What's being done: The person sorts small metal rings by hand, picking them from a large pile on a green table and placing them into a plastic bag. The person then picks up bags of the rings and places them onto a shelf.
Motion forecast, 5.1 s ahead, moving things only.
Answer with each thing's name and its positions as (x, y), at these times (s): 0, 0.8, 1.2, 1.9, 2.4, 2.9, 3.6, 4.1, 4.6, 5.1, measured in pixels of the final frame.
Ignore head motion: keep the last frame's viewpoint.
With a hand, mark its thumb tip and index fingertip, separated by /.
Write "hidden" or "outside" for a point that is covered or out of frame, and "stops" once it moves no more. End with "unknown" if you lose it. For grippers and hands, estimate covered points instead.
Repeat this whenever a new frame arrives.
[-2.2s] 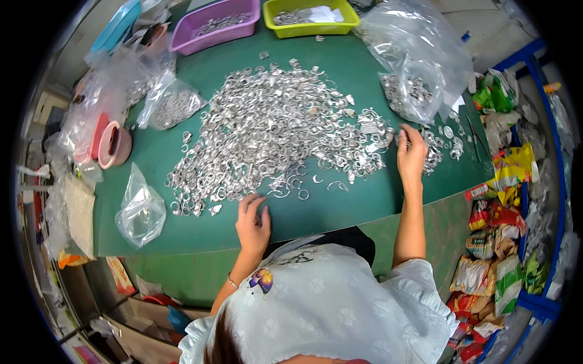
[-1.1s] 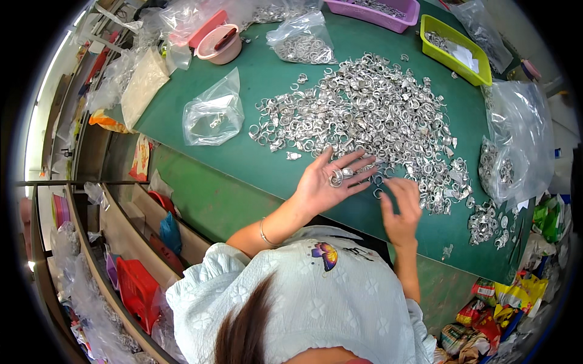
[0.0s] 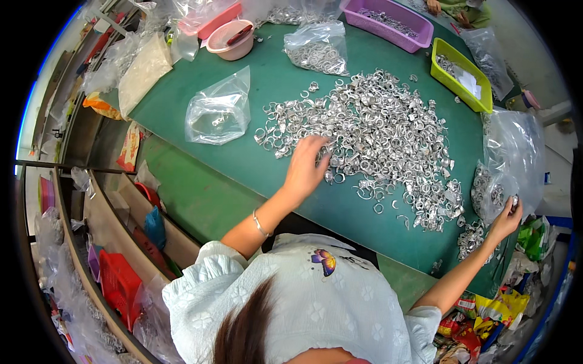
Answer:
left hand: (329, 156)/(330, 141) (360, 144)/(360, 136) (371, 153)/(372, 140) (382, 150)/(382, 142) (389, 176)/(392, 155) (384, 185)/(393, 171) (369, 149)/(380, 134) (365, 150)/(379, 137) (366, 118)/(372, 103) (337, 154)/(351, 141)
right hand: (509, 199)/(515, 198) (379, 177)/(387, 158) (402, 190)/(402, 178) (390, 168)/(396, 153) (396, 181)/(399, 169) (477, 240)/(481, 240) (443, 199)/(444, 190) (498, 200)/(508, 198) (372, 152)/(381, 129) (379, 188)/(384, 169)

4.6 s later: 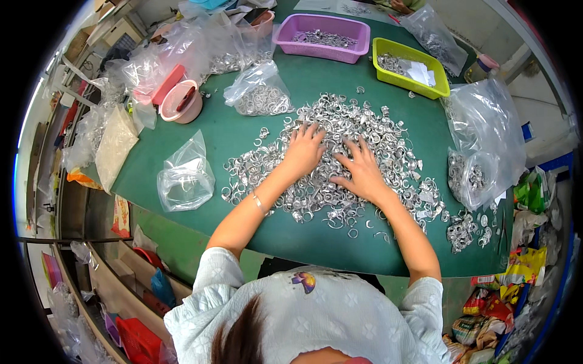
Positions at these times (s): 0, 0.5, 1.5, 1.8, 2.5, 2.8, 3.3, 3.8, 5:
left hand: (322, 147)/(324, 131) (302, 191)/(312, 175) (303, 218)/(315, 203) (305, 217)/(315, 204) (307, 215)/(315, 203) (306, 214)/(313, 206) (311, 221)/(314, 219) (288, 217)/(290, 211) (299, 220)/(298, 209)
right hand: (335, 179)/(337, 153) (350, 212)/(350, 193) (332, 141)/(328, 136) (347, 149)/(338, 143) (307, 141)/(306, 138) (292, 143)/(303, 140) (335, 150)/(335, 147) (313, 181)/(309, 174) (346, 192)/(347, 183)

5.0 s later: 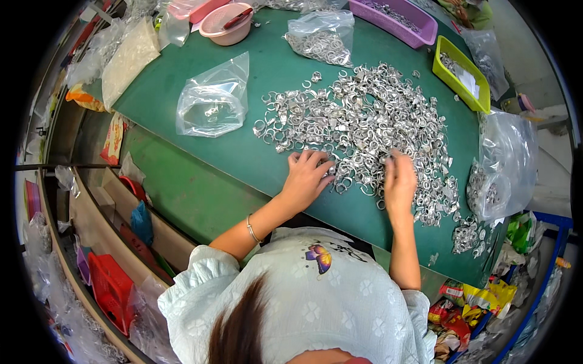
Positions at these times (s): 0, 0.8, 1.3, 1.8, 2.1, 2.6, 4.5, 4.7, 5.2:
a few silver rings: (330, 169) (329, 159) (350, 161) (334, 148) (359, 175) (399, 198) (439, 229) (444, 234) hidden
left hand: (328, 177)/(332, 164) (332, 163)/(339, 149) (362, 169)/(360, 160) (344, 149)/(347, 139) (355, 161)/(364, 163) (390, 199)/(399, 192) (389, 236)/(396, 227) (388, 238)/(395, 230) (395, 235)/(402, 228)
right hand: (386, 163)/(389, 154) (379, 159)/(380, 150) (374, 160)/(371, 157) (381, 160)/(372, 154) (372, 176)/(372, 165) (398, 206)/(408, 191) (433, 232)/(442, 222) (440, 235)/(450, 228) (480, 225)/(493, 219)

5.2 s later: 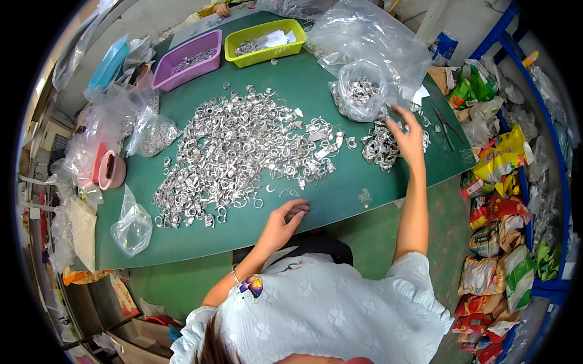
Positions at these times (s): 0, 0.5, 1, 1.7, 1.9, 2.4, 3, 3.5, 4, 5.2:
small heap of silver metal rings: (381, 147) (380, 145) (380, 142) (385, 152) (386, 153) (390, 157) hidden hidden (390, 150) (340, 138)
left hand: (303, 214)/(306, 202) (355, 183)/(352, 155) (388, 171)/(373, 131) (391, 175)/(377, 121) (389, 176)/(379, 125) (392, 176)/(386, 129) (387, 166)/(376, 122) (382, 164)/(370, 123) (397, 174)/(388, 124) (323, 128)/(341, 120)
right hand: (385, 124)/(393, 105) (378, 154)/(393, 125) (381, 138)/(385, 120) (383, 137)/(384, 122) (383, 142)/(384, 126) (389, 141)/(390, 126) (336, 142)/(334, 123) (345, 133)/(338, 121) (404, 133)/(390, 129) (326, 149)/(352, 121)

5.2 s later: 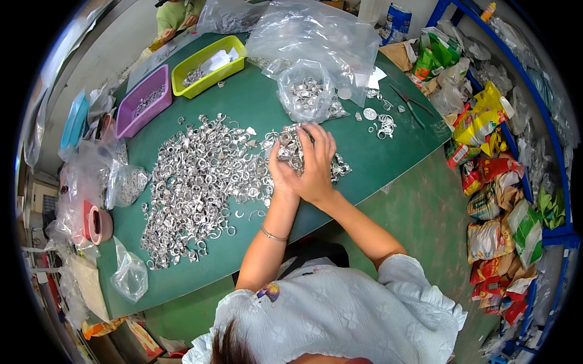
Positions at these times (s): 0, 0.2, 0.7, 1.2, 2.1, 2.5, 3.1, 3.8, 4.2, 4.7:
small heap of silver metal rings: (292, 148) (298, 146) (283, 149) (269, 169) (152, 343) outside outside hidden hidden hidden
left hand: (277, 141)/(294, 128) (276, 137)/(287, 126) (263, 141)/(271, 129) (243, 170)/(253, 156) (134, 299)/(123, 303) outside outside unknown
right hand: (280, 164)/(299, 129) (297, 169)/(317, 133) (332, 173)/(330, 167) (304, 146)/(303, 137) (112, 291)/(109, 280) outside outside unknown

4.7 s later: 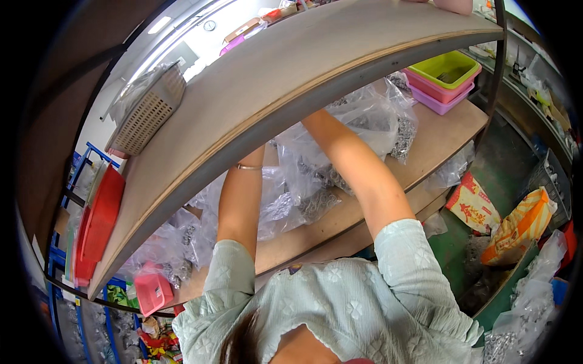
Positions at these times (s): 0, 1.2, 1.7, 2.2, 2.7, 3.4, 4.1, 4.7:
left hand: (233, 100)/(242, 92) (259, 89)/(259, 87) (260, 90)/(258, 89) (254, 167)/(243, 157) outside outside outside outside
right hand: (265, 79)/(268, 69) (307, 75)/(308, 66) (317, 73)/(316, 65) (314, 181)/(298, 160) (310, 315)/(310, 310) (275, 340)/(276, 335) outside outside

